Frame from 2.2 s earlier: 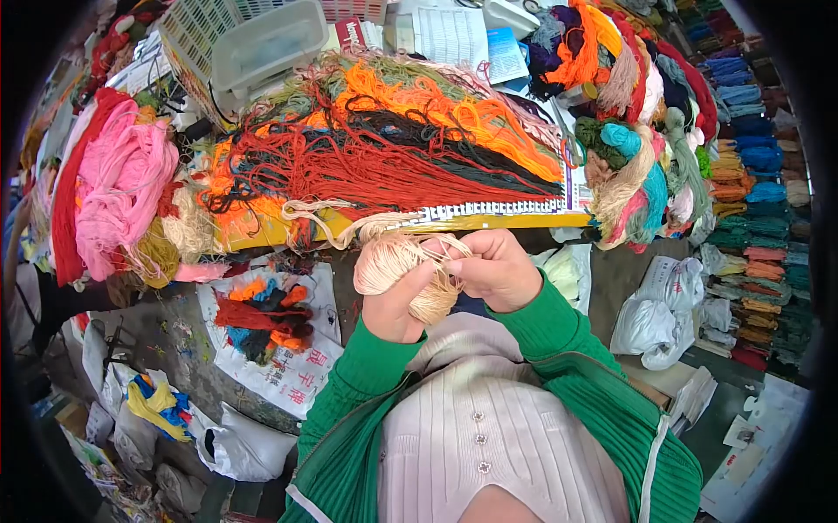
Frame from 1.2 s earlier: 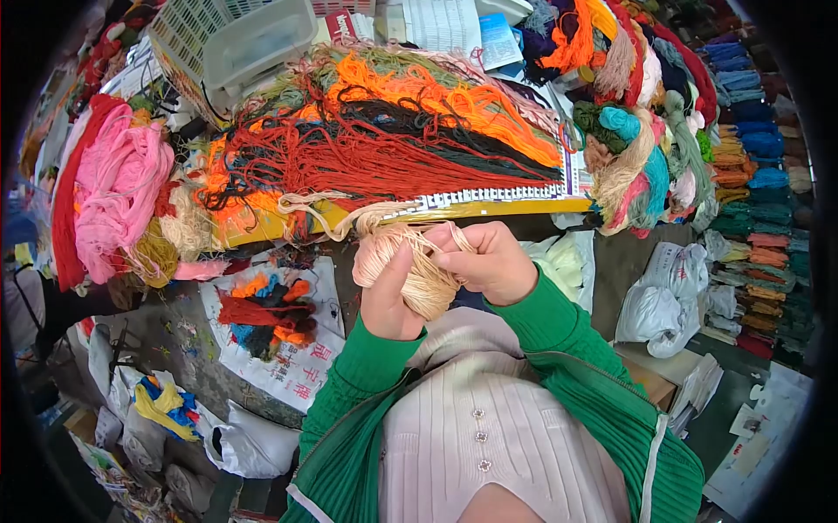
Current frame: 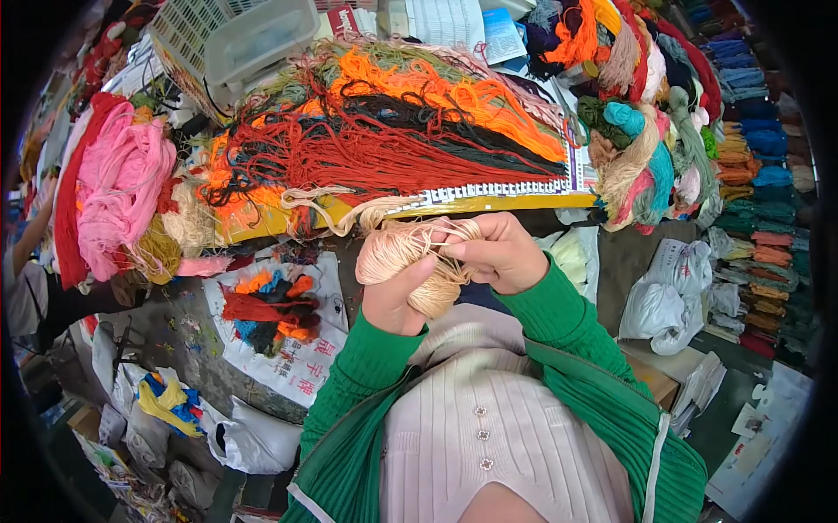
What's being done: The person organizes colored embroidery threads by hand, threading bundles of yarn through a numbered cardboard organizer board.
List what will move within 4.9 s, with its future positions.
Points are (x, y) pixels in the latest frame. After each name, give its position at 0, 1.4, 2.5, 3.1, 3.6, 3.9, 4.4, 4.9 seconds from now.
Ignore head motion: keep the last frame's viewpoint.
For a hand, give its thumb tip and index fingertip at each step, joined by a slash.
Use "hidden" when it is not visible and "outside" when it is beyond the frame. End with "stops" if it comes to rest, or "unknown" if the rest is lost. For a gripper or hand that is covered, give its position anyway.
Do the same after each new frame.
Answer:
peach embroidery thread skein: (405, 261) (357, 220) (402, 206) (410, 195) (413, 197) (358, 214) (386, 205) (369, 219)
white numbered thread organizer card strip: (491, 190) (491, 190) (498, 182) (499, 181) (498, 177) (497, 177) (493, 175) (503, 175)
left hand: (419, 257)/(435, 226) (228, 282)/(239, 281) (432, 206)/(432, 211) (418, 194)/(422, 196) (430, 196)/(432, 202) (327, 185)/(335, 187) (407, 205)/(408, 206) (342, 216)/(353, 220)
right hand: (457, 248)/(441, 246) (610, 147)/(608, 148) (446, 211)/(440, 197) (447, 204)/(445, 192) (435, 202)/(430, 197) (439, 200)/(438, 198) (437, 193)/(432, 190) (432, 205)/(434, 192)

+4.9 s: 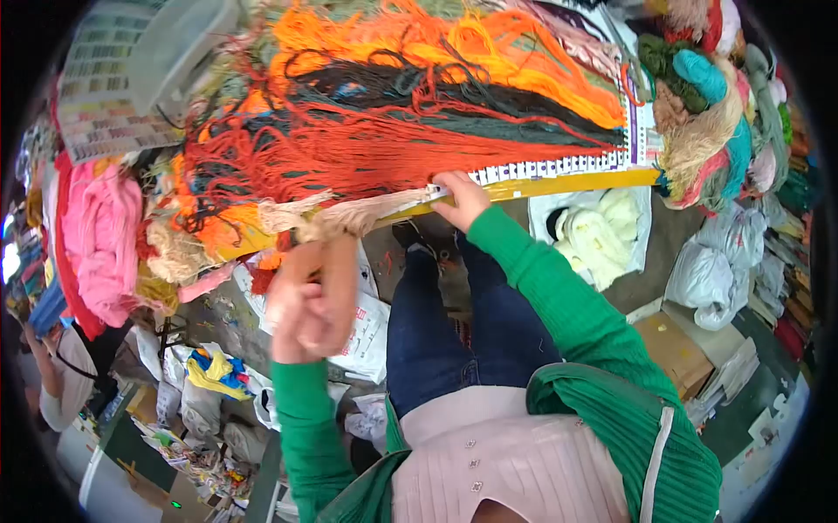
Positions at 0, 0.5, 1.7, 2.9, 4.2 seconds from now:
peach embroidery thread skein: (327, 281) (330, 394) (333, 455) stops
white numbered thread organizer card strip: (534, 169) (524, 202) stops
left hand: (287, 293)/(308, 284) (309, 408)/(353, 350) (361, 449)/(360, 438) (365, 462)/(369, 437) (323, 455)/(375, 437)
right hand: (433, 209)/(436, 189) (390, 385)/(379, 388) (391, 472)/(380, 463) (409, 470)/(397, 459) (399, 470)/(380, 456)

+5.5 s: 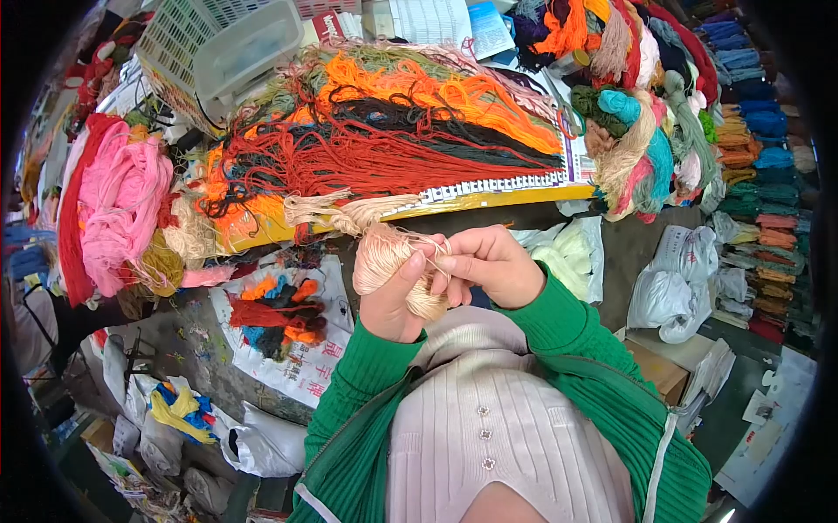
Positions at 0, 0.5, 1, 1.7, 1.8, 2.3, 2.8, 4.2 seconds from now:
peach embroidery thread skein: (395, 267) (402, 268) (398, 267) (400, 267) (401, 266) (407, 267) (408, 262) (384, 210)
left hand: (415, 258)/(427, 243) (405, 269)/(437, 234) (410, 257)/(424, 237) (401, 252)/(418, 228) (404, 253)/(424, 225) (404, 252)/(422, 223) (425, 256)/(430, 236) (424, 203)/(427, 207)
right hand: (446, 263)/(439, 280) (443, 261)/(426, 261) (451, 261)/(438, 264) (462, 244)/(445, 240) (453, 246)/(439, 247) (460, 248)/(444, 251) (456, 259)/(446, 259) (447, 193)/(447, 192)

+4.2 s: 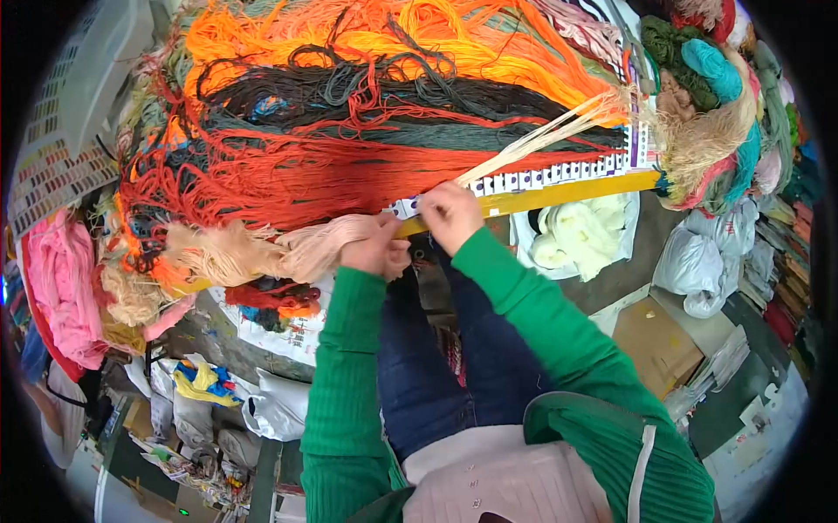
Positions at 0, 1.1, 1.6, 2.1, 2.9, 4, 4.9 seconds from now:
peach embroidery thread skein: (330, 242) (336, 236) (343, 232) (276, 272) (234, 305) outside outside
white numbered thread organizer card strip: (521, 180) (516, 180) (513, 182) (516, 182) (521, 190) (418, 472) (418, 472)
left hand: (393, 222)/(400, 222) (382, 222)/(389, 227) (399, 215)/(410, 216) (214, 245)/(222, 246) (180, 297)/(192, 291) outside outside
right hand: (428, 208)/(428, 205) (437, 220)/(426, 209) (435, 211)/(425, 200) (417, 219)/(413, 215) (405, 223)/(399, 196) outside outside

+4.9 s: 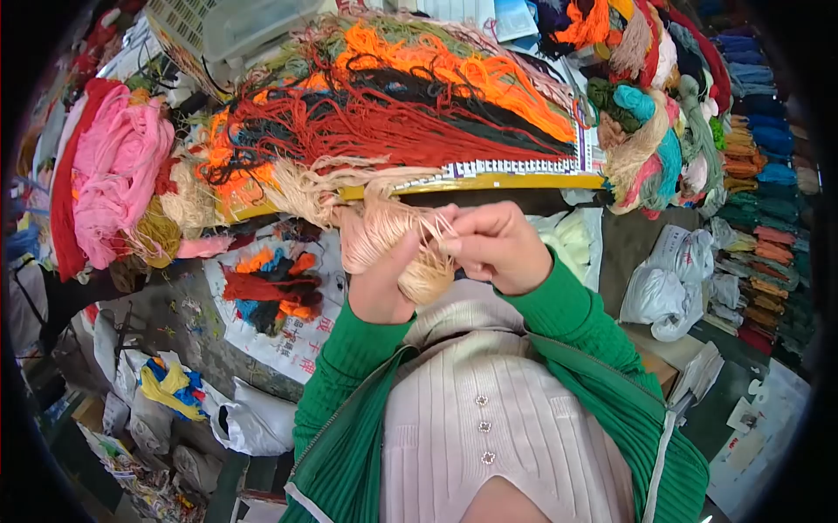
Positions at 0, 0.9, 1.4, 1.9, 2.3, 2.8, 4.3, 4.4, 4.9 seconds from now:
left hand: (412, 237)/(443, 211) (400, 220)/(442, 199) (398, 226)/(449, 207) (406, 247)/(435, 202) (381, 247)/(434, 210) (399, 251)/(431, 224) (388, 238)/(435, 220) (394, 239)/(438, 216) (415, 234)/(433, 204)
right hand: (453, 244)/(444, 248) (441, 238)/(429, 233) (460, 242)/(453, 240) (438, 242)/(429, 246) (460, 233)/(452, 238) (449, 250)/(435, 250) (448, 241)/(432, 243) (437, 249)/(430, 252) (446, 241)/(441, 251)

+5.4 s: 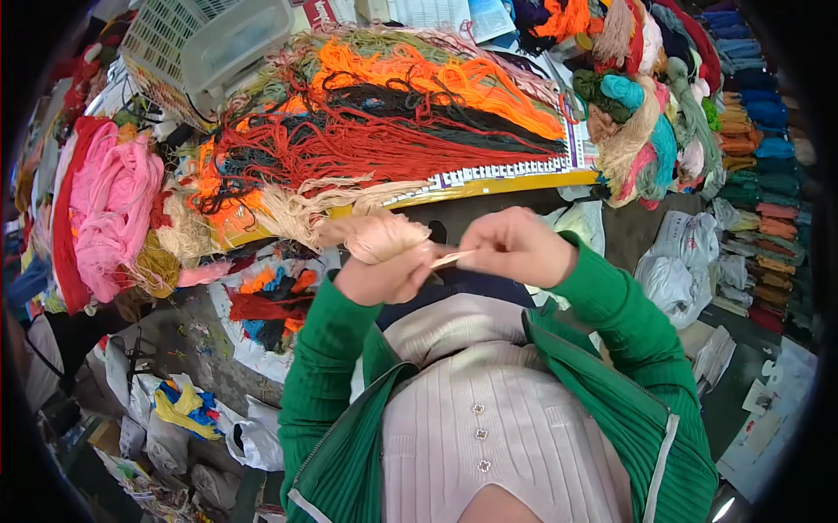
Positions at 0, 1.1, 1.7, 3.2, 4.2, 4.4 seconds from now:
peach embroidery thread skein: (384, 239) (395, 196) (401, 197) (399, 190) (417, 178) (356, 206)
left hand: (429, 252)/(423, 270) (438, 189)/(440, 192) (441, 190)/(444, 192) (423, 186)/(416, 182) (422, 170)/(425, 174) (322, 173)/(332, 172)
right hand: (470, 268)/(471, 274) (452, 177)/(455, 175) (457, 194)/(450, 180) (460, 182)/(458, 172) (451, 179)/(447, 176) (449, 184)/(446, 182)

